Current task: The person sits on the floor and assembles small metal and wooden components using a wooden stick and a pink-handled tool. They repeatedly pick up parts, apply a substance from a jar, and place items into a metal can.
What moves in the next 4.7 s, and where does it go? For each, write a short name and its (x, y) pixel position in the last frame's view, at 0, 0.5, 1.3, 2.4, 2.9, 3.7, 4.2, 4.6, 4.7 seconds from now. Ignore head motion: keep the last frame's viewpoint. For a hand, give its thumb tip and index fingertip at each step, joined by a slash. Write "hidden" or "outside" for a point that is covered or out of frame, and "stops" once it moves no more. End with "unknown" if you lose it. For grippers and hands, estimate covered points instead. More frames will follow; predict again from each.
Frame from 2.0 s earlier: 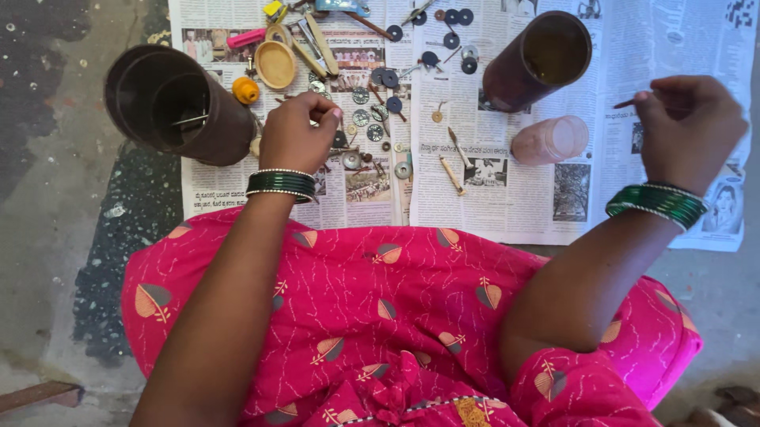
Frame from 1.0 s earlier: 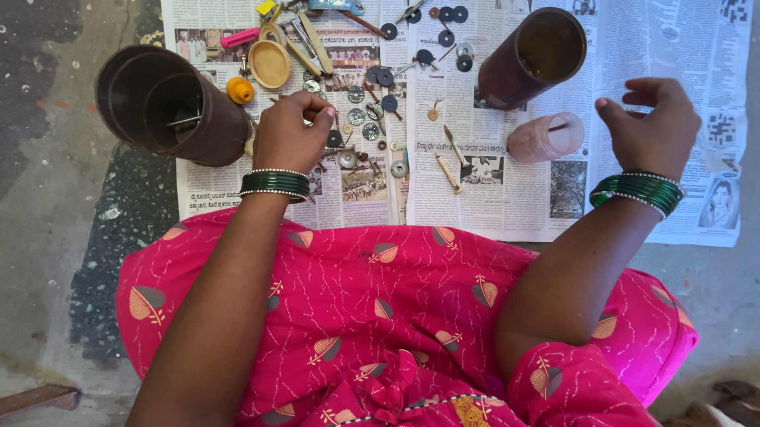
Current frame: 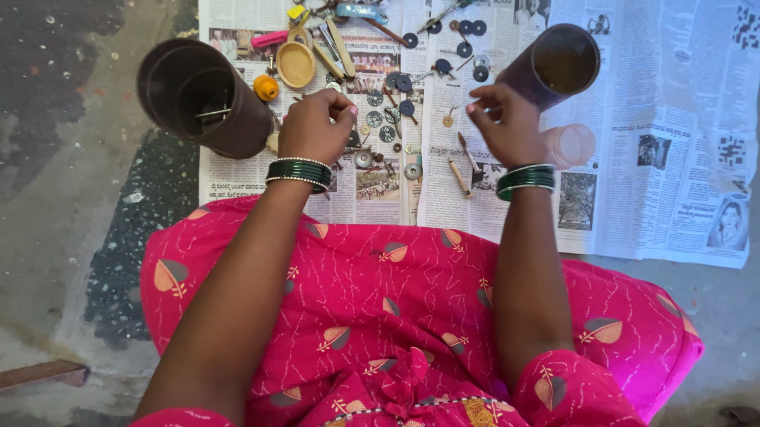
long metal bolt: hidden hidden hidden (338, 153) (356, 142) (390, 121) stops
left hand: (353, 112)/(348, 111) (357, 126)/(352, 123) (370, 84)/(362, 82) (321, 98)/(315, 97) (327, 88)/(328, 89) (367, 128)/(364, 124) (372, 120)/(370, 114) (366, 130)/(353, 125) (367, 132)/(354, 127)
right hand: (472, 110)/(477, 97) (442, 156)/(444, 153) (421, 180)/(424, 174) (376, 164)/(378, 153) (353, 160)/(352, 148) (403, 118)/(404, 103) (404, 129)/(408, 116) stops

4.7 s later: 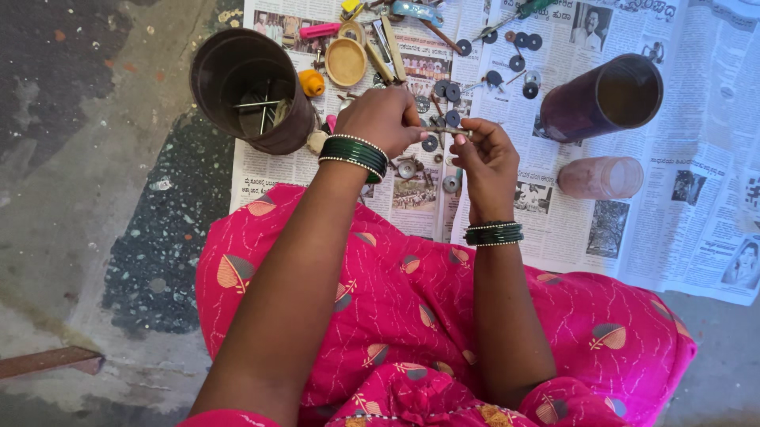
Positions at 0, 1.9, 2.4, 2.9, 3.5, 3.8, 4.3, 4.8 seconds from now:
long metal bolt: (446, 129) hidden (295, 93) (352, 71) (647, 154) (640, 147) (634, 154) (636, 113)
left hand: (425, 136)/(410, 130) (436, 140)/(423, 131) (337, 81)/(342, 66) (435, 123)/(426, 110) (436, 160)/(422, 141) (437, 171)/(425, 153) stops
right hand: (458, 137)/(463, 123) (420, 89)/(428, 79) (284, 99)/(279, 85) (374, 72)/(362, 55) (664, 152)/(677, 145) (669, 139)/(671, 139) (658, 142)/(663, 146) (655, 123)/(659, 117)

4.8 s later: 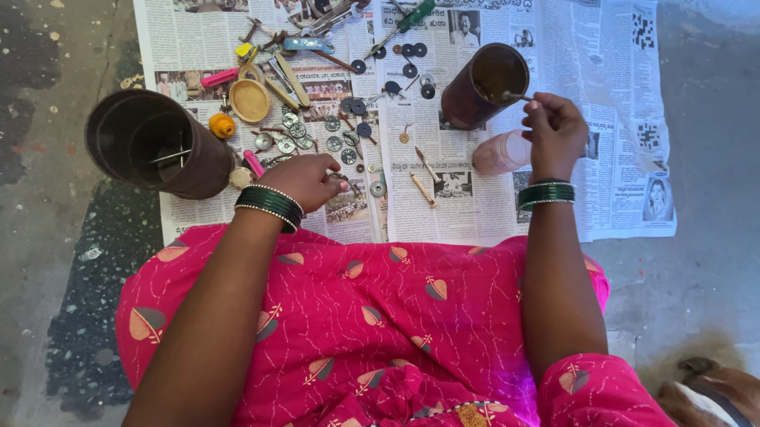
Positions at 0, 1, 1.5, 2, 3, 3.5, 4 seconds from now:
left hand: (344, 186)/(335, 173) (346, 184)/(336, 169) (346, 183)/(335, 168) (347, 182)/(334, 167) (347, 181)/(334, 166) (347, 182)/(334, 165) (340, 172)/(327, 158)
right hand: (533, 103)/(536, 97) (497, 114)/(507, 92) (494, 115)/(506, 92) (493, 115)/(505, 92) (501, 111)/(516, 84) (485, 115)/(487, 100) (446, 129)/(445, 118)

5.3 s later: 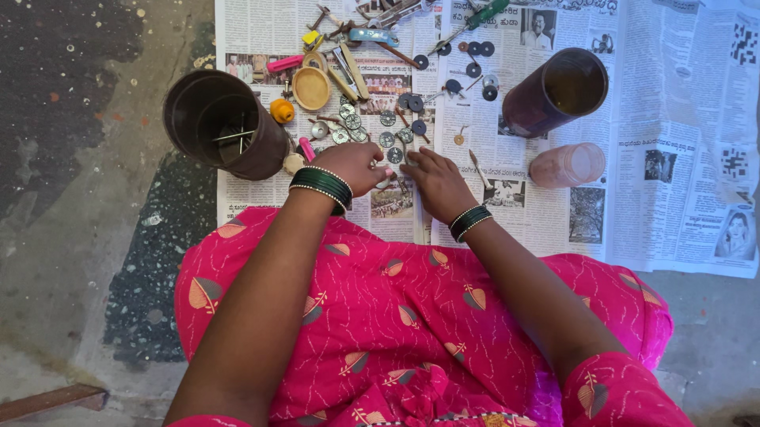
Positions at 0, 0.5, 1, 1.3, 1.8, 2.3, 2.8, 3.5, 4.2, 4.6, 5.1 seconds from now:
small metal screw: hidden hidden (390, 142) (377, 139) (415, 140) (577, 81) (581, 93) (564, 101) stops
left hand: (391, 173)/(377, 159) (390, 174)/(377, 159) (384, 161)/(374, 136) (374, 144)/(369, 126) (402, 140)/(388, 150) (393, 155)/(386, 150) stops
right hand: (421, 182)/(404, 166) (419, 182)/(405, 169) (410, 181)/(397, 150) (397, 183)/(383, 147) (425, 148)/(427, 136) (591, 84)/(598, 79) (590, 95)/(596, 88) (570, 103)/(575, 93) (564, 104)/(571, 94) stops

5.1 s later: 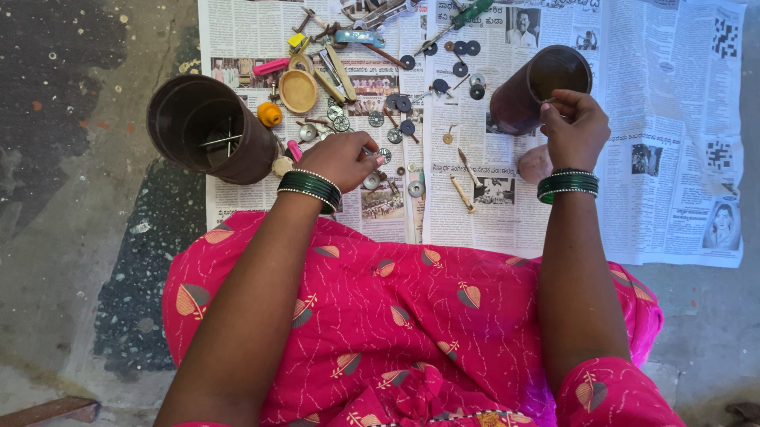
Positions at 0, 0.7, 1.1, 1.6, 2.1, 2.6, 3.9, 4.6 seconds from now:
right hand: (548, 106)/(556, 94) (547, 105)/(556, 94) (549, 100)/(553, 91) (545, 99)/(548, 91) (543, 99)/(544, 91) (539, 100)/(542, 92) (530, 103)/(531, 97) (465, 181)/(474, 171)

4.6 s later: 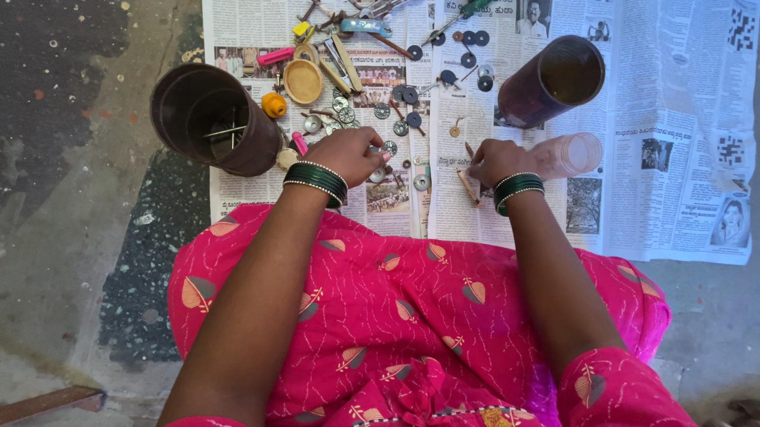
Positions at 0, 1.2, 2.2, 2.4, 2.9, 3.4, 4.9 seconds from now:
pale wooden stick: (468, 186) (428, 135) (410, 144) (405, 146) (406, 150) (404, 154) (401, 140)
left hand: (386, 157)/(377, 147) (401, 162)/(396, 148) (399, 158)/(394, 150) (399, 155)/(388, 151) (403, 153)/(389, 161) (401, 162)/(391, 160) (398, 146)/(380, 144)
right hand: (469, 175)/(478, 165) (437, 134)/(431, 131) (410, 151)/(409, 138) (407, 153)/(404, 141) (406, 152)/(402, 146) (411, 143)/(410, 148) (466, 159)/(477, 147)

